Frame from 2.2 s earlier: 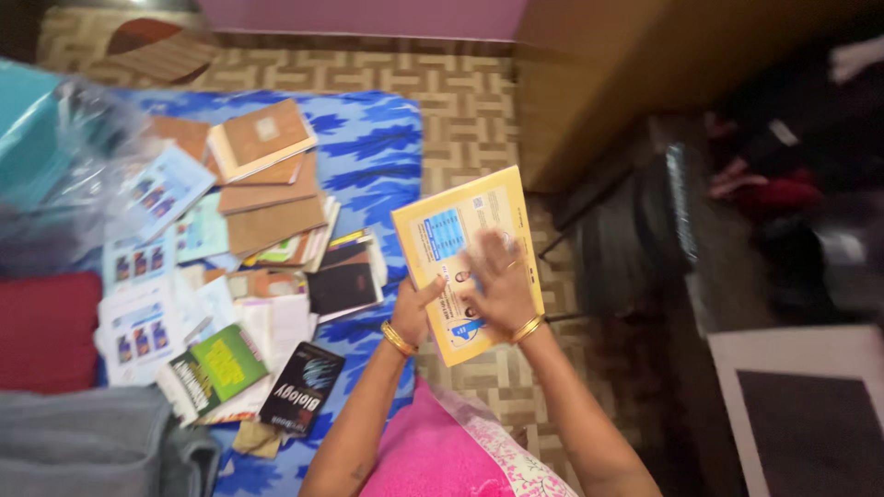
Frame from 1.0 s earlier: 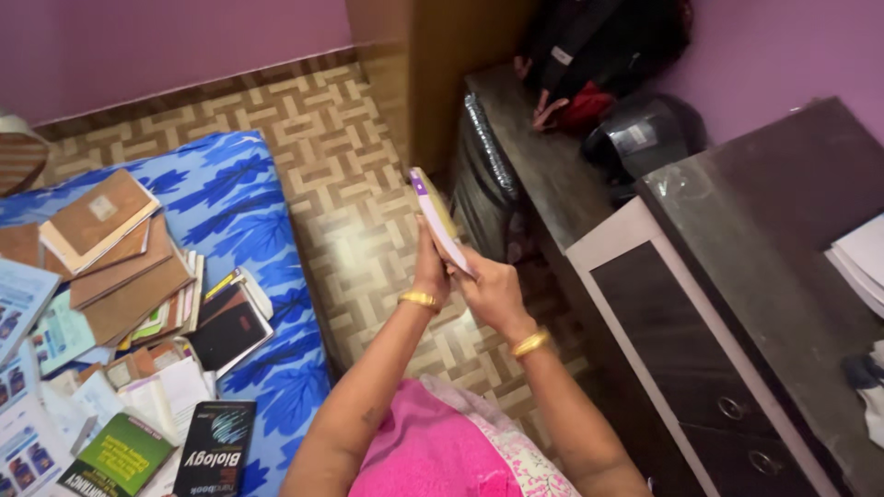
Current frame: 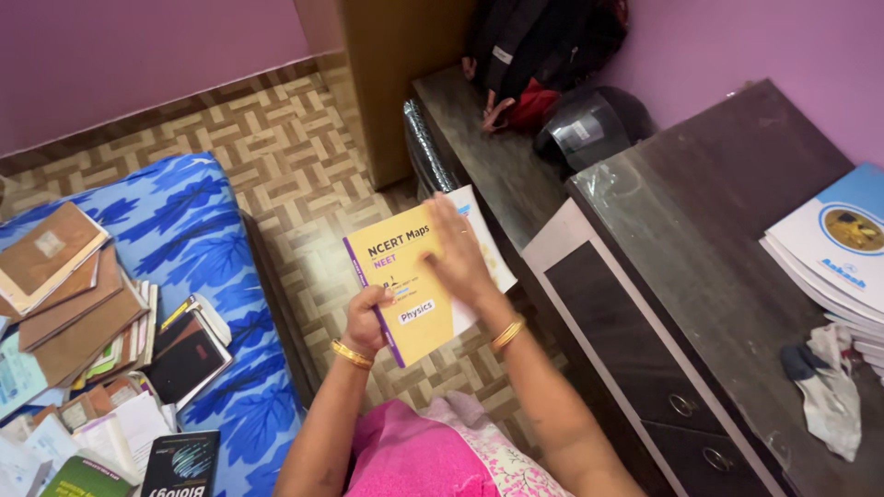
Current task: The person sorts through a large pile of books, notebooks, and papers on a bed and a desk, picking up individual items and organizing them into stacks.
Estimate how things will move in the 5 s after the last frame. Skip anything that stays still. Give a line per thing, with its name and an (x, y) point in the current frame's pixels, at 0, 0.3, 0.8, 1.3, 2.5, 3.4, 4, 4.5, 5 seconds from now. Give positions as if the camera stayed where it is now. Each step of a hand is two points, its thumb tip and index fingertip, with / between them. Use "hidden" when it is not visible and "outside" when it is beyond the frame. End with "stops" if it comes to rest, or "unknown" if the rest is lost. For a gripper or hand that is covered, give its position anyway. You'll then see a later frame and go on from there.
yellow and white NCERT Maps Physics book: (428, 276) (407, 276) (510, 201) (406, 233) (729, 253) (697, 230) (713, 226) (704, 226) (689, 237)
white and navy sock: (826, 389) (826, 389) (826, 389) (826, 389) (826, 389) (750, 299) (708, 159) (777, 261) (796, 315)
left hand: (386, 297)/(408, 273) (344, 284)/(368, 260) (260, 258)/(258, 256) (383, 240)/(401, 227) (725, 348)/(726, 297) (679, 189)/(694, 165) (702, 188)/(707, 130) (681, 210)/(701, 143) (677, 184)/(678, 134)
right hand: (421, 253)/(433, 203) (480, 255)/(450, 253) (503, 211)/(517, 198) (423, 279)/(419, 256) (771, 356)/(786, 341) (748, 295)/(775, 281) (672, 178)/(701, 140) (741, 261)/(776, 248) (765, 329)/(798, 309)

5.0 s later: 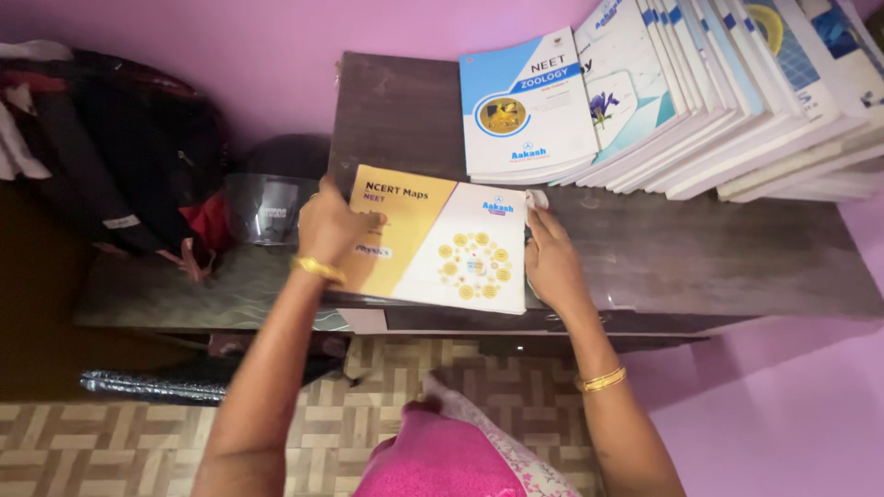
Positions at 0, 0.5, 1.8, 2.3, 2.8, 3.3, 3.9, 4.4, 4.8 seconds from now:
yellow and white NCERT Maps Physics book: (434, 239) (442, 157) (429, 238) (426, 242) (427, 232) (435, 224) (413, 232) (470, 90) (522, 88)
white and navy sock: (536, 207) (535, 223) (400, 215) (394, 169) (473, 201) (598, 226) stops
left hand: (382, 221)/(339, 185) (414, 125)/(403, 105) (437, 279)/(395, 215) (437, 276)/(385, 219) (451, 299)/(416, 233) (443, 313)/(445, 256) (394, 232)/(373, 207) (406, 94)/(353, 61) (471, 103)/(452, 112)
right hand: (535, 242)/(532, 209) (541, 244)/(533, 217) (405, 252)/(396, 236) (405, 205)/(383, 178) (483, 237)/(465, 210) (513, 299)/(500, 245) (472, 255)/(484, 229) (524, 159)/(537, 148) (551, 114)/(576, 102)

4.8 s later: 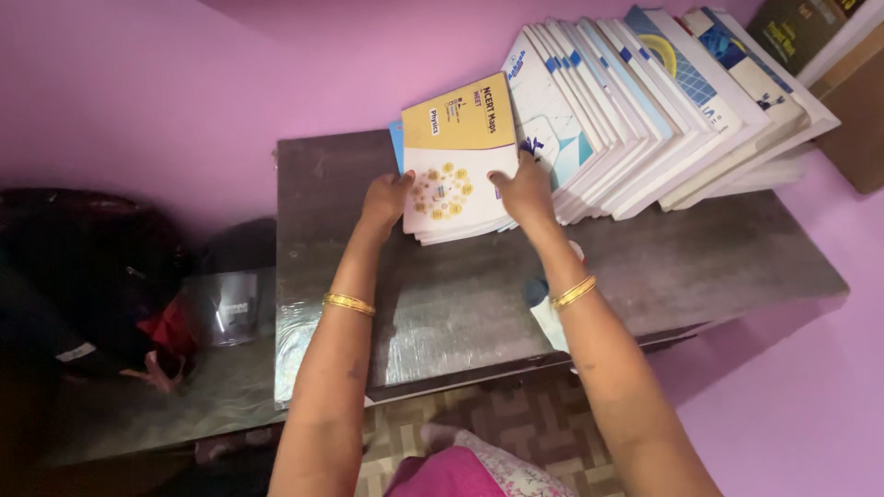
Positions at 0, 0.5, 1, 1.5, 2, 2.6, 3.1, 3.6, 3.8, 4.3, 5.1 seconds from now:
yellow and white NCERT Maps Physics book: (457, 152) (455, 156) (435, 171) (408, 186) (403, 196) (416, 176) (427, 198) (430, 192) (436, 191) (427, 185) (380, 145)
small stack with blue and white NEET Zoology book: (456, 166) (459, 135) (443, 157) (417, 179) (402, 197) (422, 171) (431, 196) (442, 185) (452, 178) (446, 167) (433, 125)
Botany book with purple flower cover: (548, 117) (548, 117) (548, 117) (548, 117) (548, 117) (548, 117) (548, 117) (548, 117) (513, 140) (496, 143) (448, 177)
left hand: (411, 174)/(396, 183) (425, 175)/(417, 192) (411, 175)/(417, 180) (378, 197)/(379, 197) (380, 210)/(379, 201) (391, 206)/(390, 188) (407, 214)/(395, 216) (448, 245)/(444, 198) (452, 247)/(449, 196) (445, 237)/(441, 189) (410, 195)/(380, 181)
right hand: (490, 174)/(512, 157) (490, 172)/(512, 150) (480, 190)/(499, 177) (449, 209)/(466, 193) (459, 205)/(468, 199) (526, 159)/(478, 175) (472, 211)/(463, 197) (470, 209)/(464, 186) (479, 185)/(471, 176) (514, 189)/(530, 162) (453, 218)/(499, 197)

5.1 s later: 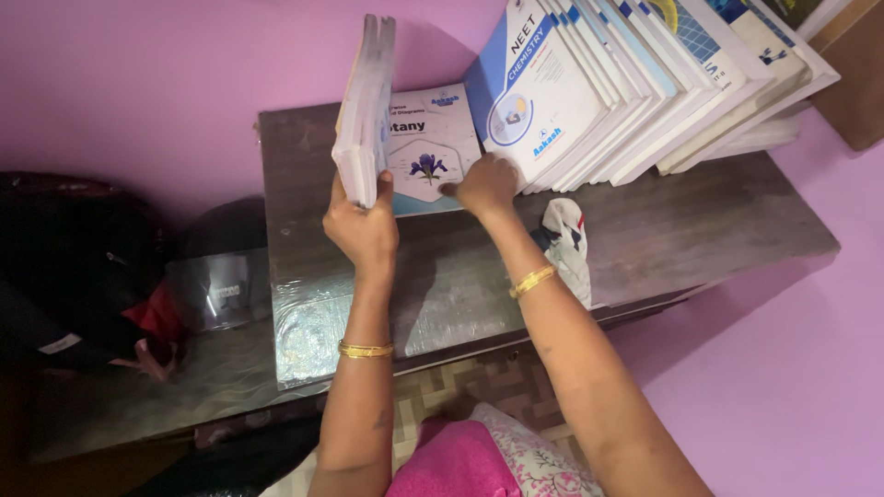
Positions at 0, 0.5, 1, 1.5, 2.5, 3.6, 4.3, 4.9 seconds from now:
yellow and white NCERT Maps Physics book: (351, 117) (346, 119) (353, 118) (418, 164) (431, 160) (409, 127) (457, 57) (500, 65)
small stack with blue and white NEET Zoology book: (370, 113) (365, 114) (374, 119) (420, 176) (432, 171) (420, 123) (473, 56) (525, 64)
Botany book with purple flower cover: (430, 149) (430, 151) (430, 160) (470, 225) hidden hidden hidden hidden
row of white and blue textbooks: (608, 86) (608, 86) (608, 86) (608, 86) (608, 86) (608, 86) (608, 86) outside
left hand: (388, 172)/(355, 157) (383, 173)/(352, 158) (393, 175)/(352, 156) (436, 218)/(444, 170) (398, 194)/(362, 175) (441, 184)/(432, 160) (489, 115)/(451, 82) (504, 83)/(470, 61)
right hand: (439, 190)/(487, 165) (448, 183)/(470, 159) (454, 188)/(454, 171) (475, 201)/(466, 191) (451, 190)/(475, 171) (430, 200)/(461, 157) (482, 138)/(516, 92) (545, 102)/(632, 64)

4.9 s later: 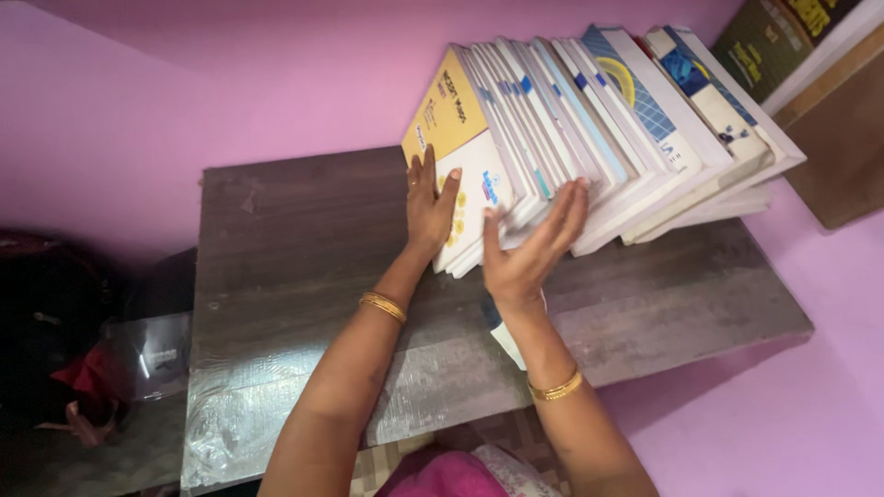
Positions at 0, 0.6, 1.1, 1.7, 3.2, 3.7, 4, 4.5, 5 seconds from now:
row of white and blue textbooks: (546, 138) (545, 148) (533, 150) (533, 143) stops
left hand: (458, 174)/(427, 147) (455, 174)/(423, 153) (451, 174)/(422, 154) (451, 175)/(422, 153) (460, 180)/(431, 147) (455, 171)/(430, 141) (424, 174)/(422, 156) (432, 149)/(410, 129) (408, 134)/(415, 119)
right hand: (489, 211)/(572, 186) (589, 193)/(620, 176) (565, 199)/(587, 180) (577, 179)/(584, 171) (591, 184)/(621, 152) (359, 296)/(333, 253) (441, 198)/(431, 153) (441, 207)/(431, 155) (432, 208)/(426, 165)

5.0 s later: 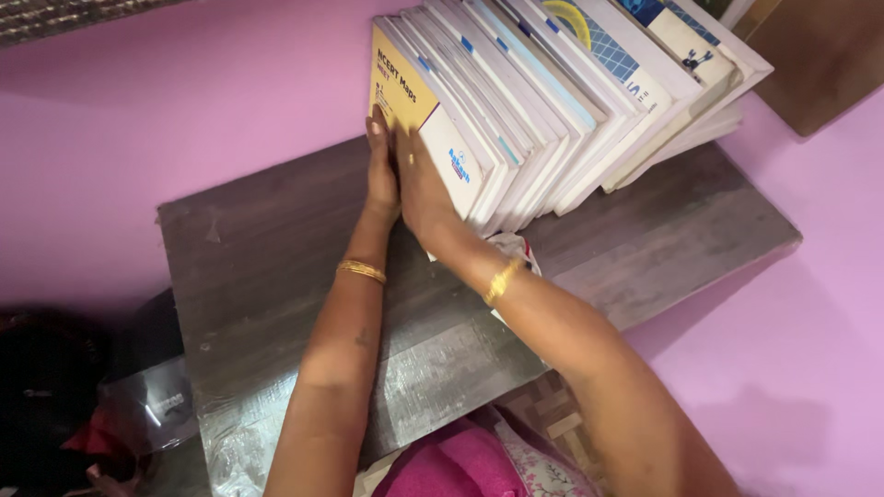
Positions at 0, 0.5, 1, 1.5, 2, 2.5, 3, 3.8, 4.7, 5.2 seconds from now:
yellow and white NCERT Maps Physics book: (420, 131) (431, 129) (428, 130) (421, 135) (409, 139) (395, 147) (400, 147) (406, 155) (406, 155) hidden
white and navy sock: (515, 258) (515, 258) (515, 258) (515, 258) (535, 270) (647, 256) (667, 258) (707, 290) hidden hidden
row of white and blue textbooks: (514, 108) (526, 106) (522, 109) (511, 114) (495, 112) (465, 119) (465, 118) (482, 125) (482, 125) hidden
left hand: (374, 125)/(379, 106) (421, 134)/(383, 103) (420, 138)/(379, 99) (411, 133)/(380, 107) (400, 133)/(381, 109) (403, 152)/(383, 143) (402, 168)/(392, 163) (544, 343)/(486, 299) outside outside
right hand: (415, 200)/(401, 155) (433, 246)/(422, 206) (437, 255)/(423, 220) (437, 277)/(424, 248) (510, 293)/(500, 265) (615, 253)/(606, 229) (648, 250)/(625, 233) (567, 340)/(564, 298) outside outside

